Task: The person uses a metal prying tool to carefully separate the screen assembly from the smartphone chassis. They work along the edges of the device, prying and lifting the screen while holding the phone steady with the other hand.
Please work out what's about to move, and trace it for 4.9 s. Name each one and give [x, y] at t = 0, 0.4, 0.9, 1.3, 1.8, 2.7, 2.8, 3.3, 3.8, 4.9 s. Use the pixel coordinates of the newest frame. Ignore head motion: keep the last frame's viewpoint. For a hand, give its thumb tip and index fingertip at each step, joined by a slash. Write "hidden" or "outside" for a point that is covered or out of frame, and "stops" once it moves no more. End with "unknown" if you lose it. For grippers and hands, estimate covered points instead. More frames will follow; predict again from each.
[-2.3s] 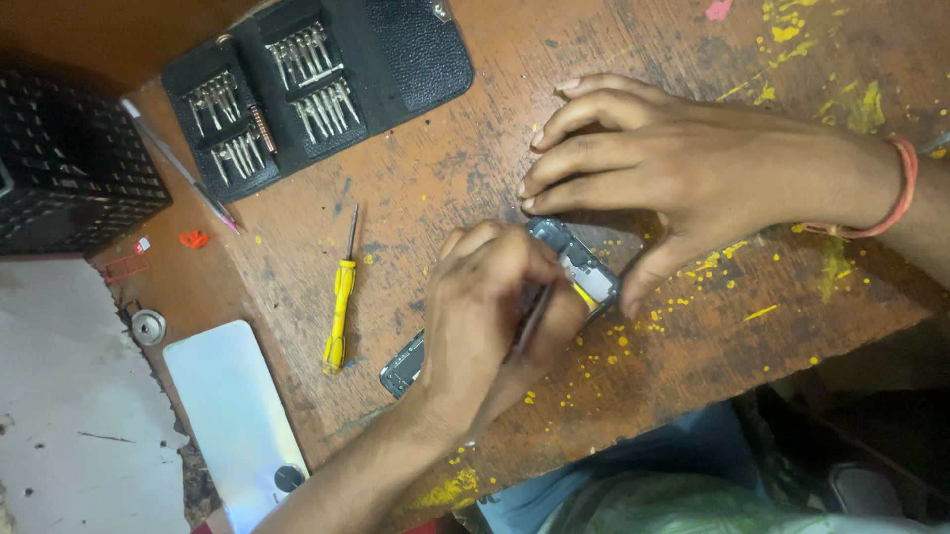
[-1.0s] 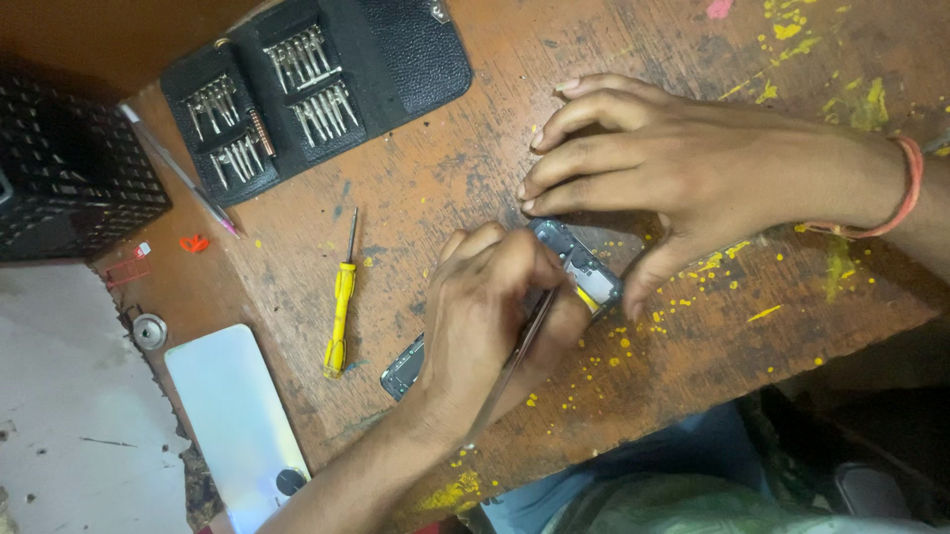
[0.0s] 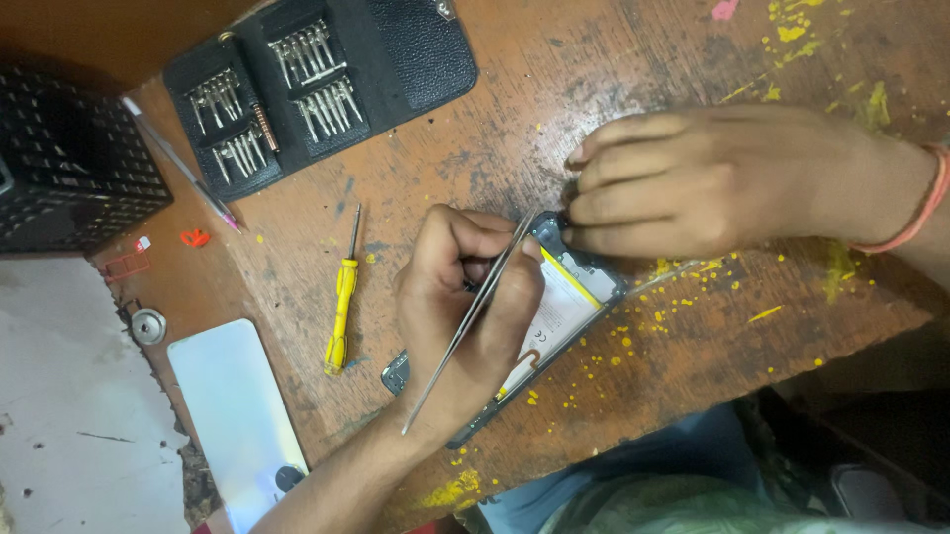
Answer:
metal tweezers: [469, 322] [476, 317] [477, 318] [478, 322] [483, 322] [524, 351] [522, 351] [533, 359] stops
left hand: [527, 254]/[503, 259] [535, 247]/[505, 255] [536, 250]/[505, 255] [543, 251]/[509, 253] [543, 251]/[513, 251] [572, 294]/[555, 285] [576, 296]/[556, 288] [582, 303]/[560, 297] stops
right hand: [635, 239]/[588, 229] [622, 236]/[606, 221] [622, 233]/[597, 198] [574, 253]/[601, 220] [584, 253]/[615, 226] [660, 321]/[564, 212] stops

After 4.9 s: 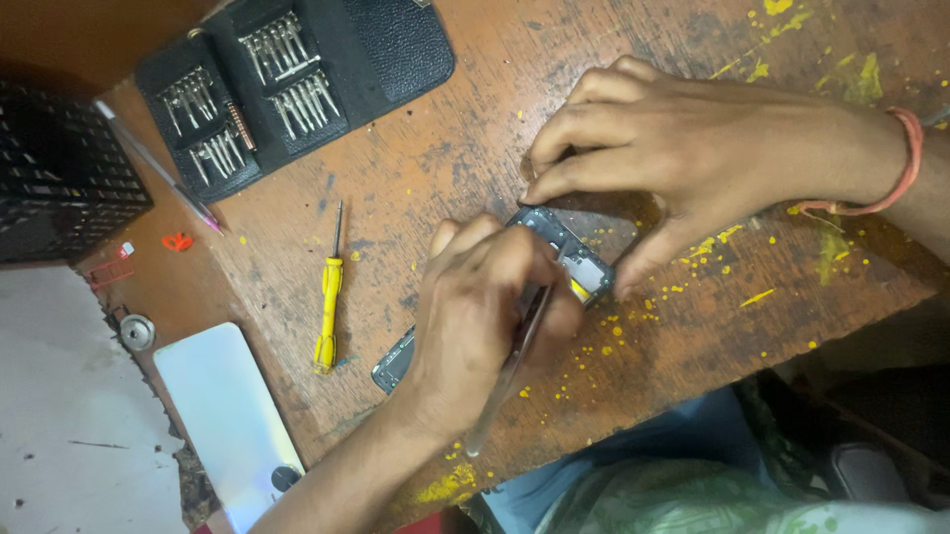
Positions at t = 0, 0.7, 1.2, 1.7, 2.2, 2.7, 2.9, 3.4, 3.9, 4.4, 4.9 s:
metal tweezers: [515, 355] [517, 355] [515, 357] [514, 361] [517, 360] [518, 360] [517, 360] [506, 355] [514, 364] [517, 364] [478, 366]
left hand: [566, 297]/[545, 289] [566, 282]/[546, 279] [560, 304]/[545, 285] [552, 310]/[551, 298] [554, 307]/[554, 298] [560, 308]/[556, 296] [558, 308]/[549, 295] [551, 291]/[539, 281] [561, 306]/[550, 297] [562, 309]/[552, 301] [542, 297]/[536, 293]
right hand: [644, 308]/[544, 201] [646, 307]/[550, 199] [648, 307]/[549, 201] [646, 308]/[550, 201] [649, 310]/[549, 201] [645, 310]/[543, 201] [653, 305]/[553, 201] [643, 309]/[548, 201] [646, 309]/[547, 202] [646, 311]/[550, 204] [638, 276]/[587, 238]

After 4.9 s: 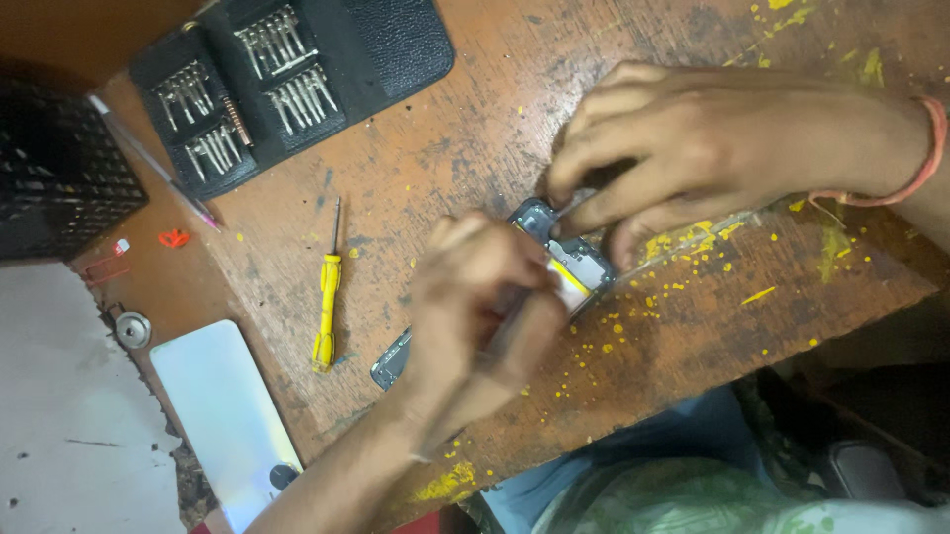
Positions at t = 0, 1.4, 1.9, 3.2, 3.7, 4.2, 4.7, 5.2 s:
metal tweezers: [478, 363] [446, 301] [454, 303] [518, 348] [540, 364] [542, 369] [534, 368] [536, 375]
left hand: [543, 293]/[537, 290] [507, 238]/[479, 243] [506, 244]/[483, 243] [555, 286]/[538, 282] [579, 304]/[570, 285] [581, 304]/[568, 286] [578, 307]/[563, 283] [580, 315]/[567, 299]
right hand: [639, 272]/[588, 233] [575, 252]/[590, 225] [586, 245]/[601, 232] [578, 97]/[575, 73] [651, 296]/[521, 197] [639, 279]/[516, 194] stops

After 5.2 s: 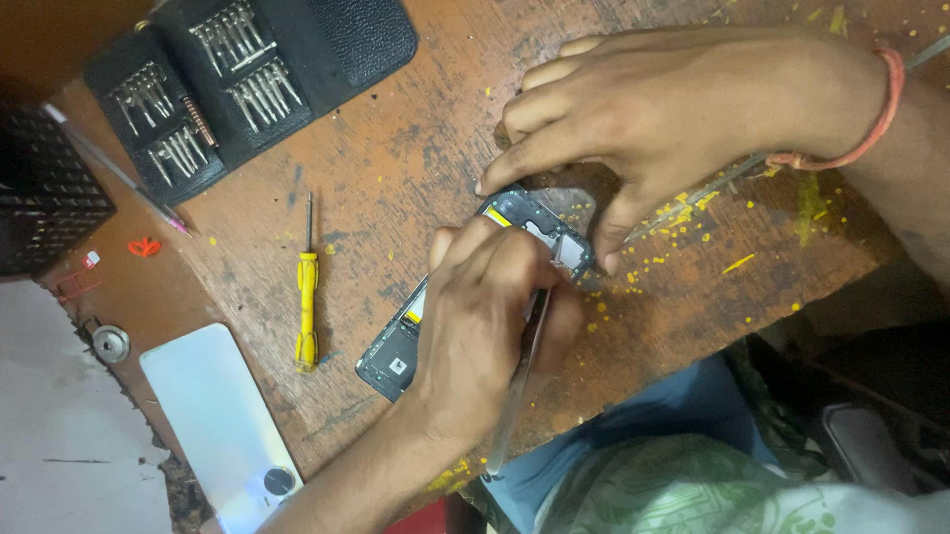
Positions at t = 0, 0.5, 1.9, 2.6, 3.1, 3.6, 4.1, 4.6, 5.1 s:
metal tweezers: [522, 366] [531, 371] [530, 374] [535, 372] [534, 372] [529, 369] [483, 351] [473, 317] [470, 318]
left hand: [564, 302]/[548, 287] [572, 313]/[559, 291] [571, 301]/[556, 285] [573, 305]/[559, 285] [568, 315]/[557, 292] [574, 312]/[562, 293] [540, 281]/[520, 283] [529, 252]/[504, 257] [527, 247]/[500, 249]
right hand: [622, 263]/[498, 183] [622, 262]/[498, 184] [624, 268]/[500, 187] [622, 254]/[495, 181] [619, 264]/[494, 183] [617, 265]/[497, 185] [611, 253]/[545, 163] [588, 223]/[592, 200] [612, 225]/[607, 201]

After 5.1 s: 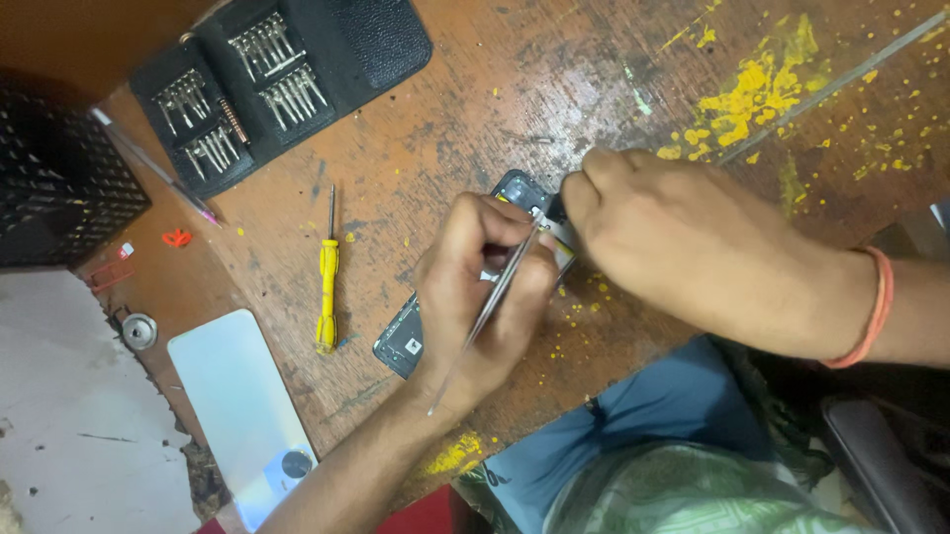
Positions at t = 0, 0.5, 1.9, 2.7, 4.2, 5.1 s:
metal tweezers: [487, 310] [490, 315] [513, 340] [523, 347] [501, 356] [502, 348]
opened smartphone chassis: [479, 289] [480, 290] [497, 292] [485, 310] [470, 312] [468, 311]
left hand: [542, 243]/[516, 245] [542, 251]/[518, 248] [559, 269]/[545, 269] [565, 284]/[552, 275] [543, 291]/[533, 278] [542, 288]/[529, 279]
right hand: [624, 226]/[619, 203] [614, 218]/[619, 202] [652, 62]/[660, 30] [604, 236]/[498, 193] [588, 246]/[485, 197] [587, 231]/[485, 192]

